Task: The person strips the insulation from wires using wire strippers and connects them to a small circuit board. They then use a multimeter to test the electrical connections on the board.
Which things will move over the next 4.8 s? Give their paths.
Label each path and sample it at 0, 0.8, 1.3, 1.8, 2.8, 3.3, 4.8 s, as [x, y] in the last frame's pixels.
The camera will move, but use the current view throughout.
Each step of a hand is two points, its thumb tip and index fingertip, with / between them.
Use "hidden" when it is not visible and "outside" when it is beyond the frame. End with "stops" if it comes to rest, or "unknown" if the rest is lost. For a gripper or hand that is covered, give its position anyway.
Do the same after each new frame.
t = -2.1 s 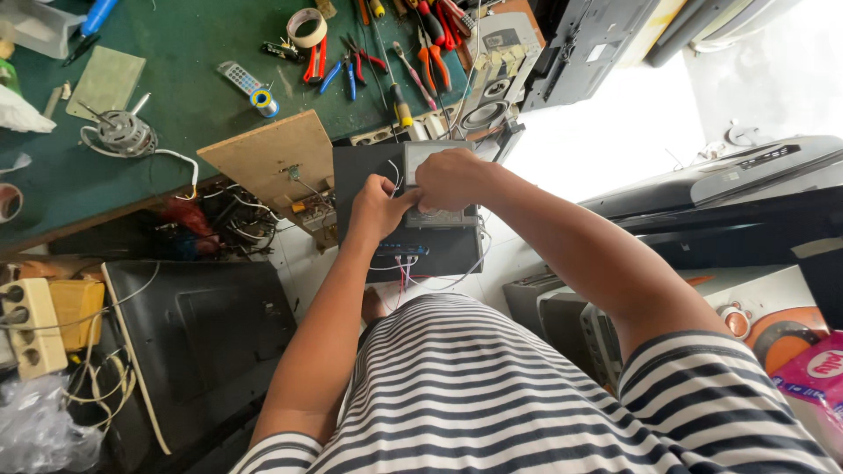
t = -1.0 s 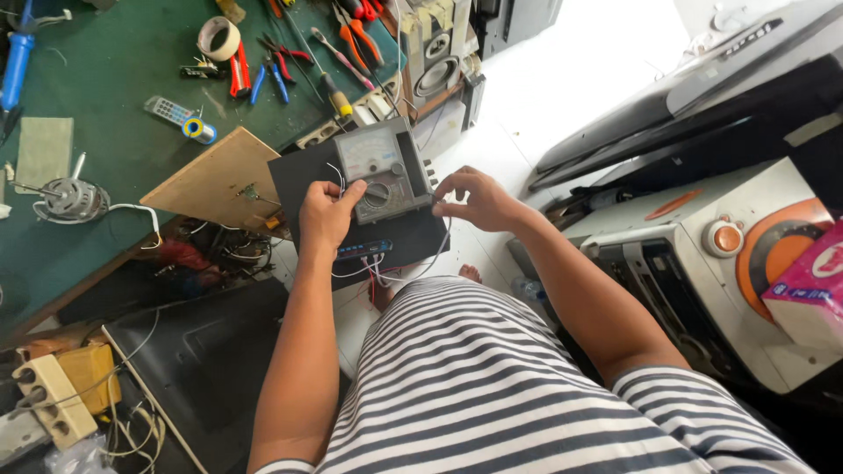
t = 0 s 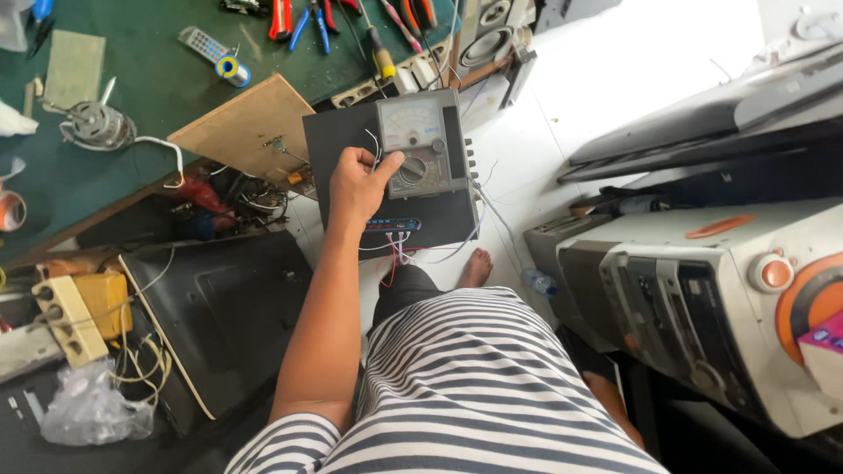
short white wire: [377, 146] [325, 167] [366, 198] [404, 227] [413, 251] [390, 252] [341, 243]
red multimeter probe: hidden [507, 413] [556, 393] [473, 276] [454, 251] [438, 257] [393, 250]
black multimeter probe: hidden [503, 405] [550, 383] [440, 262] [435, 254] [382, 260] [339, 252]
left hand: [398, 157]/[373, 168] [325, 184]/[328, 190] [352, 231]/[357, 230] [426, 250]/[432, 235] [445, 249]/[440, 242] [413, 244]/[414, 246] [368, 236]/[373, 238]
right hand: [573, 382]/[578, 392] [541, 374]/[524, 377] [560, 361]/[559, 340] [432, 274]/[424, 292] [456, 265]/[443, 237] [460, 241]/[479, 191] [437, 155]/[447, 139]

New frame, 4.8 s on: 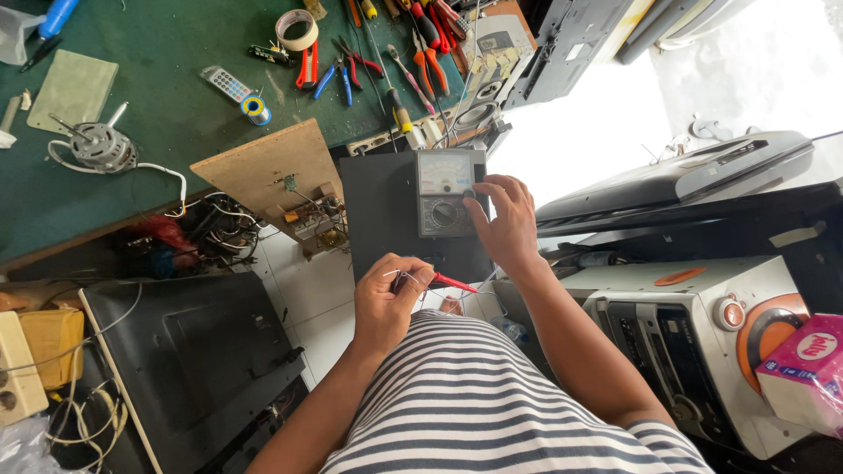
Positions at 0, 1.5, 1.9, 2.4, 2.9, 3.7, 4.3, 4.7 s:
short white wire: [400, 274] [408, 273] [442, 284] [366, 281] [397, 293] [407, 295] [412, 294] [417, 293]
red multimeter probe: [452, 282] hidden hidden [537, 285] [525, 295] hidden hidden hidden
black multimeter probe: [398, 282] [440, 293] [474, 303] [533, 304] [532, 316] [544, 321] [543, 323] [537, 321]
left hand: [430, 268]/[430, 270] [445, 273]/[445, 270] [474, 281]/[472, 278] [389, 278]/[403, 264] [421, 292]/[420, 281] [428, 293]/[429, 290] [434, 294]/[435, 291] [437, 293]/[440, 290]
right hand: [466, 200]/[476, 187] [495, 277]/[482, 261] [472, 310]/[490, 267] [518, 304]/[528, 268] [506, 317]/[509, 285] [513, 315]/[515, 306] [512, 316]/[511, 307] [506, 314]/[506, 304]

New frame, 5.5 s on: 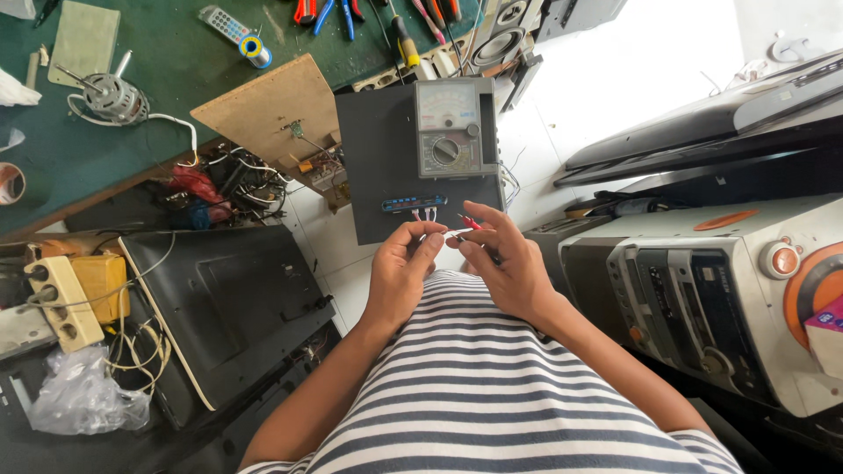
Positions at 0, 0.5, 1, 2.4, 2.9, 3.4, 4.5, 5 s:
short white wire: [449, 233] [446, 236] [393, 244] hidden hidden hidden [397, 232] [389, 211]
red multimeter probe: [473, 224] [468, 229] hidden [448, 215] [444, 212] [440, 210] [448, 221] [480, 209]
black multimeter probe: [485, 249] [477, 252] [427, 250] hidden hidden hidden [447, 231] [472, 213]
left hand: [437, 239]/[442, 233] [444, 240]/[442, 239] [415, 242]/[412, 243] [427, 235]/[426, 236] [427, 235]/[427, 235] [426, 235]/[427, 235] [417, 222]/[415, 224] [398, 216]/[412, 203]
right hand: [466, 245]/[466, 204] [460, 250]/[459, 213] [456, 207]/[453, 179] [450, 215]/[450, 211] [449, 207]/[449, 210] [449, 206]/[448, 208] [441, 236]/[444, 222] [460, 219]/[467, 208]

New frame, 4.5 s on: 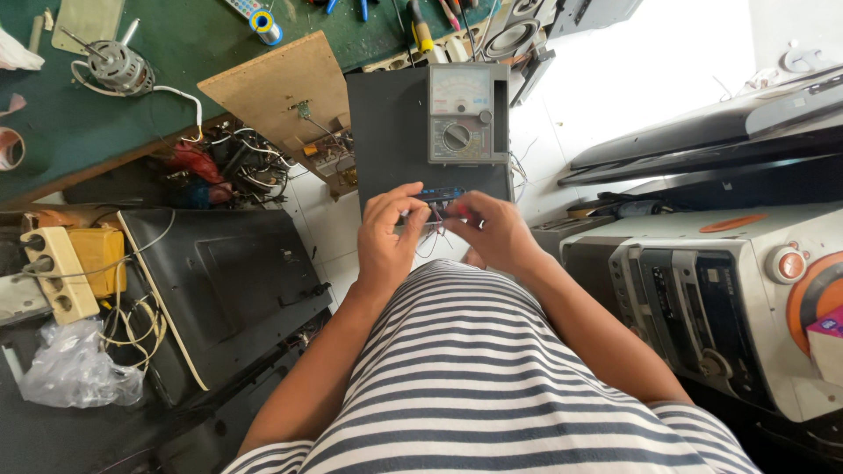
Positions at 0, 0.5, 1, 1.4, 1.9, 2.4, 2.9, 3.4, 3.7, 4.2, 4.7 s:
short white wire: [406, 217] [399, 196] [435, 215] [439, 218] [438, 218] [424, 224] stops
red multimeter probe: [457, 211] [491, 199] [487, 227] [484, 225] [483, 225] [484, 217] [466, 211] stops
black multimeter probe: [456, 220] [481, 203] [468, 222] [465, 222] [464, 223] [460, 230] stops
left hand: [427, 209]/[425, 210] [408, 201]/[422, 190] [435, 216]/[434, 209] [441, 219]/[439, 212] [443, 219]/[439, 212] [438, 221]/[435, 218] [444, 224]/[443, 224] stops
right hand: [449, 225]/[452, 211] [470, 209]/[477, 198] [464, 225]/[464, 213] [462, 227]/[463, 215] [461, 228]/[462, 217] [472, 226]/[467, 206] [469, 217]/[471, 214] [462, 211]/[466, 207] [463, 210]/[466, 207] [464, 209]/[467, 208] [467, 210]/[467, 199]

